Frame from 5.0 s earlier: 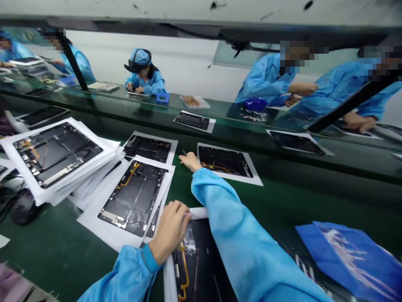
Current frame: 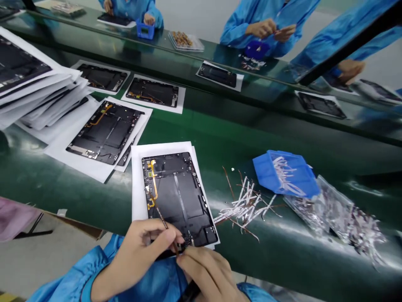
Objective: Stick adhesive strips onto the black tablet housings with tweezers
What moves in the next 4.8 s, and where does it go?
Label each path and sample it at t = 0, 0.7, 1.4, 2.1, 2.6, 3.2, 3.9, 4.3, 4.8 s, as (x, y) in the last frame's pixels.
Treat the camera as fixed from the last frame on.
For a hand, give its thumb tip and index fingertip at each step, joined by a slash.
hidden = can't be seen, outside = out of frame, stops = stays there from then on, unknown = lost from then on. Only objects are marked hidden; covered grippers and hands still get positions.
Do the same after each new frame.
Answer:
black tweezers: hidden (190, 241) (194, 222) (183, 213) (180, 214) (181, 215) (180, 215) (180, 213) (190, 220)
copper-colored adhesive flex strip: (165, 225) (163, 207) (177, 201) (170, 196) (170, 195) (167, 191) (169, 194) (168, 195) (130, 227)
left hand: (176, 228)/(182, 240) (172, 222)/(175, 235) (160, 235)/(169, 227) (142, 219)/(146, 222) (146, 217)/(146, 220) (144, 218)/(147, 218) (145, 218)/(147, 219) (148, 219)/(147, 220) (146, 222)/(153, 213)

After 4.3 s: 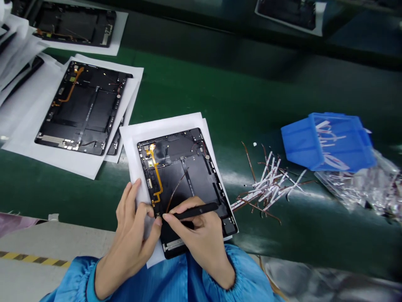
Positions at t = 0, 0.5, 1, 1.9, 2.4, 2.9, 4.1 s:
black tweezers: (192, 212) (211, 232) (165, 225) (187, 268) (318, 202) outside (193, 175)
copper-colored adhesive flex strip: (175, 190) (128, 249) (150, 231) (168, 257) (163, 255) (158, 251) (171, 199)
white backing strip: hidden (131, 247) (149, 232) (168, 263) (178, 285) (389, 142) hidden
left hand: (153, 217)/(152, 218) (151, 222)/(158, 211) (136, 251)/(145, 255) (156, 250)/(170, 243) (149, 252)/(172, 252) (149, 275)/(127, 228) (148, 255)/(162, 218)
right hand: (166, 213)/(174, 214) (178, 224)/(176, 230) (163, 220)/(158, 220) (174, 247)/(168, 257) outside/(191, 296) (393, 126)/(387, 137) (171, 175)/(175, 177)

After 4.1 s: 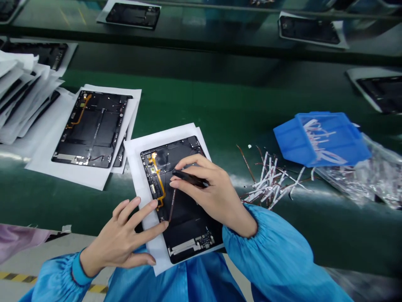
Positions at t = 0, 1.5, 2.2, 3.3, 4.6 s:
black tweezers: (190, 179) (182, 172) (176, 170) (192, 166) outside
black tablet housing on white sheet: (181, 200) (179, 200) (179, 201) (185, 202) (189, 199)
copper-colored adhesive flex strip: (173, 203) (171, 195) (171, 195) (170, 199) (174, 199)
left hand: (155, 261)/(167, 223) (165, 240)/(171, 218) (169, 246)/(172, 217) (166, 174)/(170, 161) (207, 249)/(202, 248)
right hand: (171, 180)/(174, 182) (171, 172)/(172, 171) (171, 172)/(170, 166) (180, 163)/(179, 164) (224, 271)/(219, 262)

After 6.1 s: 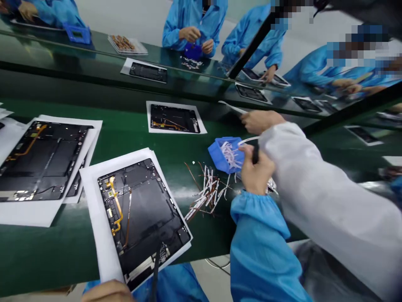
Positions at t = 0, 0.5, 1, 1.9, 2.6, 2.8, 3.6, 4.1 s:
black tweezers: (255, 152) (184, 229) (168, 218) (176, 249) (173, 249) (173, 250) hidden hidden
black adhesive strip: (154, 225) (158, 213) (156, 207) (156, 209) (156, 208) (156, 208) (150, 199) (154, 213)
right hand: (245, 150)/(241, 150) (178, 209)/(171, 198) (155, 211)/(152, 207) (171, 228)/(165, 226) (178, 229)/(164, 226) (178, 230)/(165, 227) (163, 228)/(147, 221) (156, 195)/(136, 191)

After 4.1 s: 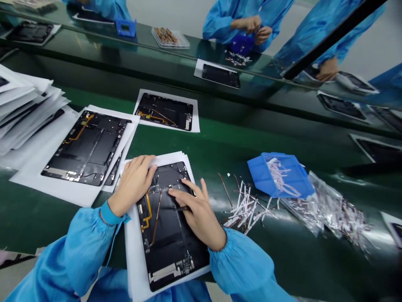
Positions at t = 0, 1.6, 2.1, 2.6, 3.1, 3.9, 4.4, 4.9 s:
black tweezers: hidden (260, 232) (318, 231) (283, 212) (241, 202) (270, 216) (153, 281) hidden
black tablet housing on white sheet: (172, 225) (152, 224) (182, 93) (185, 108) (181, 105) stops
copper-colored adhesive flex strip: (156, 220) (143, 236) (180, 97) (184, 113) (179, 109) stops
left hand: (155, 165)/(157, 157) (180, 179)/(178, 171) (190, 58)/(184, 55) (192, 87)/(187, 81) (125, 217)/(124, 205) (131, 229)/(138, 218) (132, 227)/(137, 216) (135, 228)/(140, 215)
right hand: (187, 199)/(167, 191) (244, 208)/(241, 191) (301, 202)/(285, 186) (267, 189)/(261, 177) (243, 204)/(244, 206) (254, 210)/(250, 205) (159, 251)/(149, 230) (159, 217)/(153, 202)

